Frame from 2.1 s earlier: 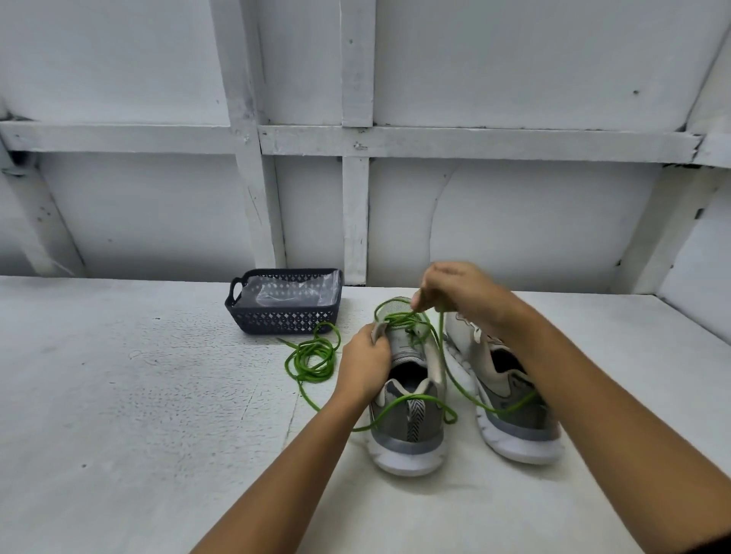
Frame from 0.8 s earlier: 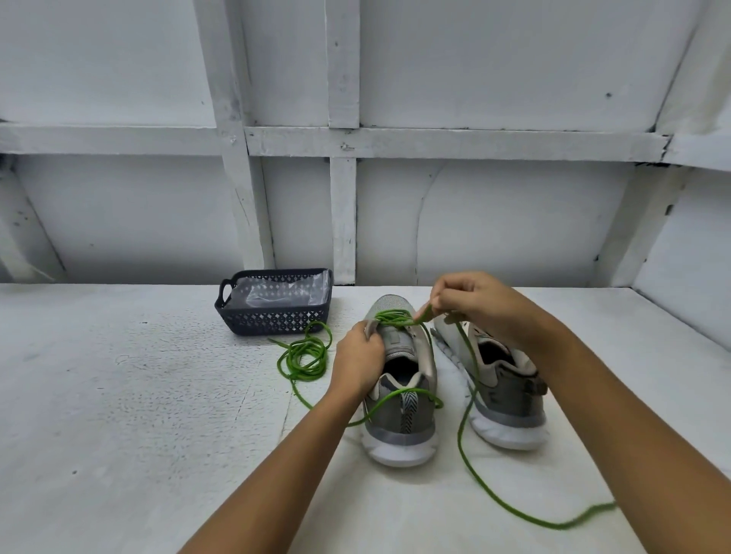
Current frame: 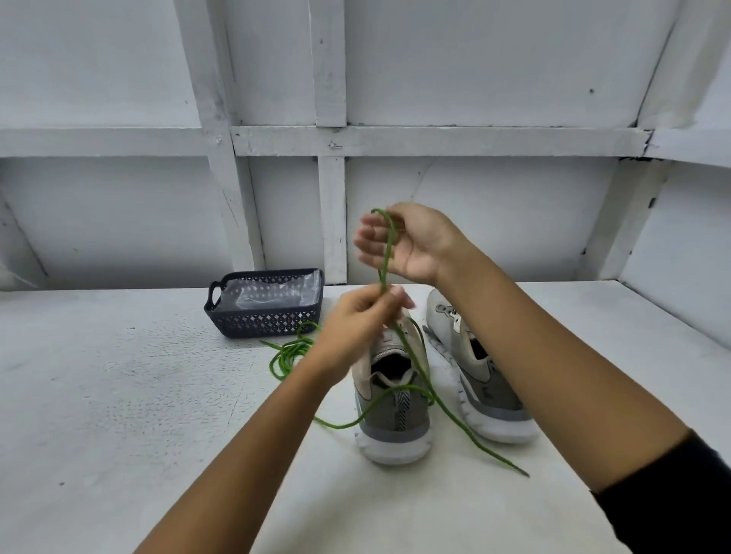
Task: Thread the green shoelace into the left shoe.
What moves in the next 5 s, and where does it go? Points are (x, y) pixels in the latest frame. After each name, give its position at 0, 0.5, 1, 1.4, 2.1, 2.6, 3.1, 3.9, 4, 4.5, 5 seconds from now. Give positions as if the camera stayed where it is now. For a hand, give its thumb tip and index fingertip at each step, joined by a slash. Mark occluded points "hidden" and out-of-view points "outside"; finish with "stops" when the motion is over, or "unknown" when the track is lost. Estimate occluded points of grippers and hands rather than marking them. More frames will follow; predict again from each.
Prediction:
green shoelace: (394, 326) (385, 313) (387, 314) (387, 314) (381, 314) (378, 313) (388, 315) stops
left hand: (401, 287)/(414, 307) (258, 291)/(281, 287) (336, 309)/(351, 311) (335, 309)/(350, 312) (244, 221)/(269, 228) (338, 267)/(318, 334) (378, 314)/(378, 329) (368, 324)/(372, 328) (370, 323)/(378, 329) (382, 328)/(379, 349) (381, 319)/(388, 314)
right hand: (383, 219)/(367, 223) (408, 317)/(404, 314) (414, 299)/(412, 307) (400, 283)/(408, 297) (406, 265)/(408, 276) (385, 295)/(402, 317) (398, 320)/(401, 310) (406, 321)/(404, 296) (405, 322)/(403, 298) (410, 358)/(407, 338) (403, 322)/(400, 297)

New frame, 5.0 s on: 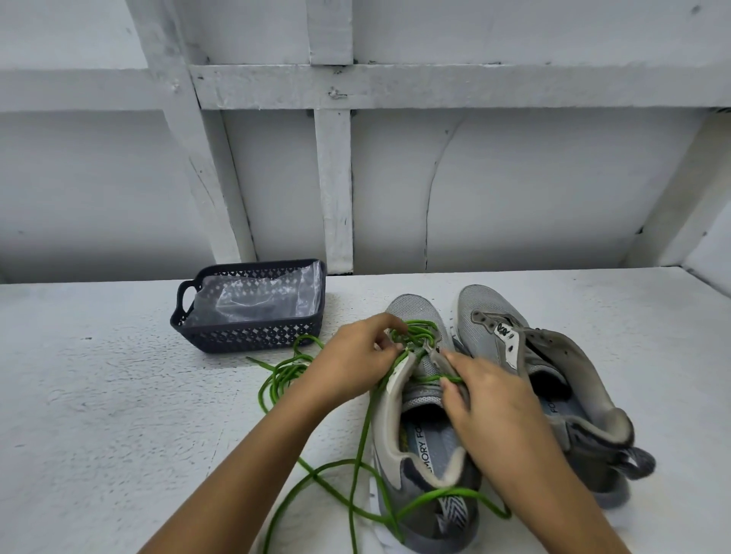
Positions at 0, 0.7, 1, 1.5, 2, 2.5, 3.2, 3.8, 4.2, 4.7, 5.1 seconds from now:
green shoelace: (417, 335) (416, 332) (420, 332) (429, 336) (424, 334) (417, 336) (418, 349) (447, 370) (434, 351) (429, 345) (436, 337)
left hand: (403, 338)/(412, 331) (395, 332)/(398, 337) (394, 329)/(399, 335) (425, 339)/(443, 331) (409, 327)/(394, 343) (418, 362)/(394, 393) (396, 344)/(390, 360) (453, 183)/(498, 241) (456, 199)/(486, 204) (442, 238)/(437, 297) (436, 346)/(424, 358)
right hand: (439, 355)/(432, 316) (430, 412)/(450, 420) (451, 422)/(464, 426) (432, 414)/(451, 425) (444, 428)/(465, 433) (443, 431)/(461, 439) (414, 390)/(452, 433) (517, 147)/(500, 193) (499, 234)/(458, 269) (484, 281)/(472, 301) (459, 308)/(450, 310)

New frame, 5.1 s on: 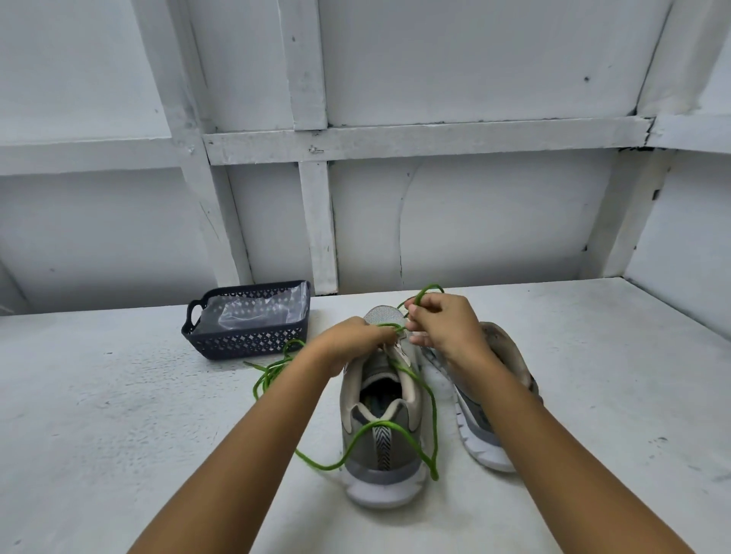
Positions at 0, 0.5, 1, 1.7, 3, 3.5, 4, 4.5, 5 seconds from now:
green shoelace: (394, 331) (385, 328) (384, 329) (386, 331) (384, 329) (384, 331) (381, 334) stops
left hand: (394, 338)/(383, 346) (378, 356)/(388, 344) (383, 351)/(388, 343) (382, 344)/(390, 342) (388, 346)/(405, 348) (391, 346)/(399, 354) (347, 305)/(356, 311) (325, 291)/(329, 283) (368, 307)/(375, 318)
right hand: (411, 307)/(403, 308) (407, 324)/(398, 324) (402, 327)/(393, 326) (406, 330)/(397, 330) (394, 319)/(405, 321) (393, 330)/(392, 364) (403, 336)/(408, 366) (402, 335)/(410, 368) (405, 335)/(415, 369)

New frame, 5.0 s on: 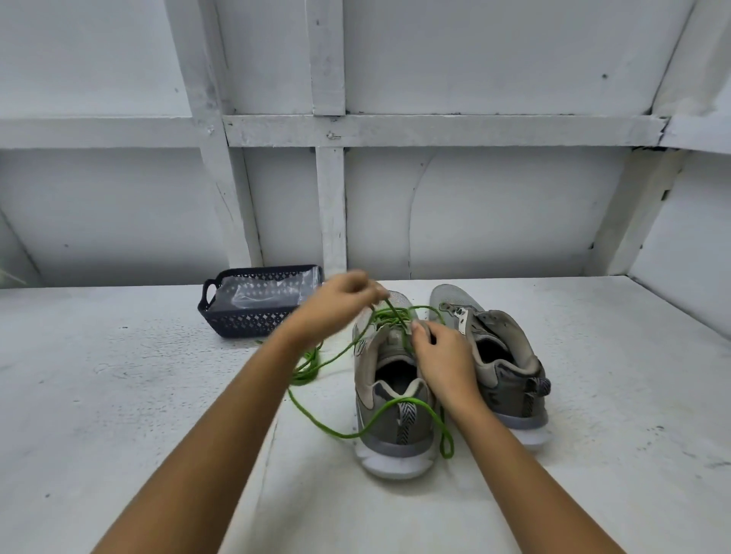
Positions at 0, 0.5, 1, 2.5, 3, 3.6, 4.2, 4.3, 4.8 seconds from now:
green shoelace: (392, 318) (386, 317) (403, 316) (425, 338) (390, 320) (386, 321) (389, 318) (388, 319) (371, 321)
left hand: (384, 289)/(390, 300) (359, 268)/(361, 299) (406, 321)/(394, 340) (402, 302)/(397, 308) (368, 249)/(374, 252) (338, 221)/(357, 224) (361, 294)/(377, 303) (361, 308)/(375, 310) (351, 310)/(354, 305)
right hand: (417, 318)/(427, 350) (415, 321)/(427, 349) (418, 323)/(418, 348) (433, 344)/(448, 374) (385, 280)/(390, 285) (385, 272)/(366, 278) (377, 241)/(370, 253) (377, 240)/(368, 250) (371, 312)/(394, 334)

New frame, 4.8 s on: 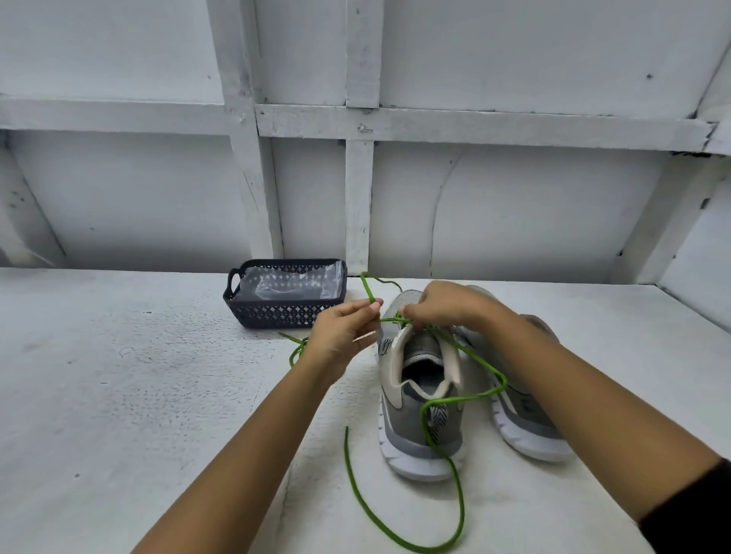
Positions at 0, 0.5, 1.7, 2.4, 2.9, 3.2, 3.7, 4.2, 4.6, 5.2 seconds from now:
left hand: (380, 307)/(383, 303) (393, 318)/(393, 314) (399, 314)/(401, 310) (403, 320)/(404, 315) (401, 340)/(413, 336) (389, 335)/(403, 322) stops
right hand: (400, 310)/(422, 333) (411, 333)/(409, 333) (413, 335)/(409, 329) (411, 332)/(407, 332) (405, 327)/(407, 330) (454, 274)/(447, 278) (435, 286)/(433, 306) (411, 295)/(420, 297) (413, 289)/(417, 293) (400, 278)/(395, 279)

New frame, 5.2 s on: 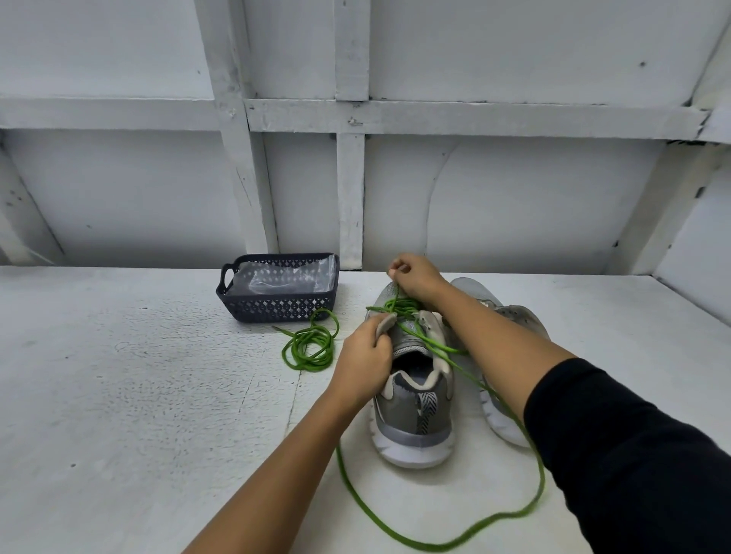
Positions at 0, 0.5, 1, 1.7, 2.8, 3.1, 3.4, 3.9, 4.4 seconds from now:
left hand: (381, 330)/(395, 312) (381, 330)/(394, 315) (380, 327)/(390, 311) (382, 328)/(398, 320) (471, 310)/(470, 300) (392, 250)/(405, 276) (356, 204)/(373, 211) (401, 270)/(393, 296) (409, 314)/(408, 326)
right hand: (392, 271)/(387, 272) (395, 310)/(398, 316) (428, 276)/(424, 290) (396, 314)/(396, 325) (411, 212)/(408, 201) (430, 244)/(401, 256) (407, 283)/(389, 290) (442, 279)/(433, 280) (433, 298)/(427, 299)

